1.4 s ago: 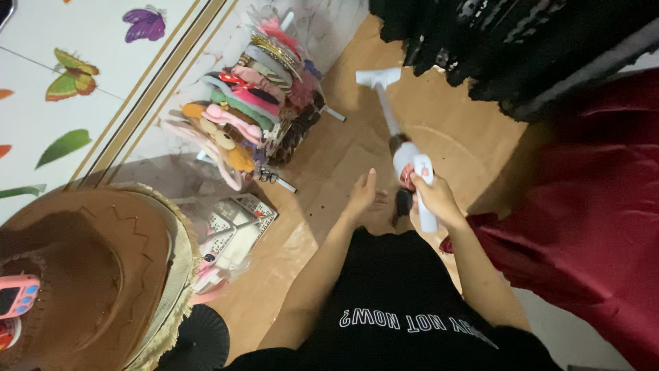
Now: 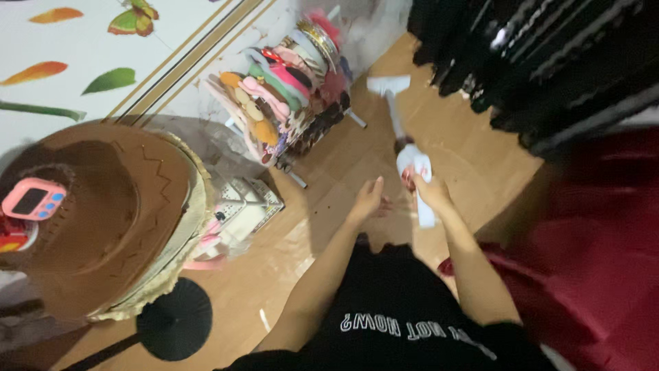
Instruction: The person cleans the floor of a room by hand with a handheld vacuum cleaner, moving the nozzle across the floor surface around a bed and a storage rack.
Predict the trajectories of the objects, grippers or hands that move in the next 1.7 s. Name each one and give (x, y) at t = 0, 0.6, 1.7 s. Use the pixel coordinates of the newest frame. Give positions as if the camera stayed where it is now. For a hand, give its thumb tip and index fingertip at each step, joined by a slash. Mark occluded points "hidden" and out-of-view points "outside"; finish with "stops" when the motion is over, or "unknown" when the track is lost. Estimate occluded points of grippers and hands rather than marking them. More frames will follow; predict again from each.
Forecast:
white handheld stick vacuum cleaner: (408, 157) (427, 167) (414, 213)
left hand: (381, 179)/(383, 184) (422, 186)/(425, 195) (396, 218)/(399, 224)
right hand: (412, 173)/(412, 183) (434, 186)/(436, 196) (423, 233)/(423, 240)

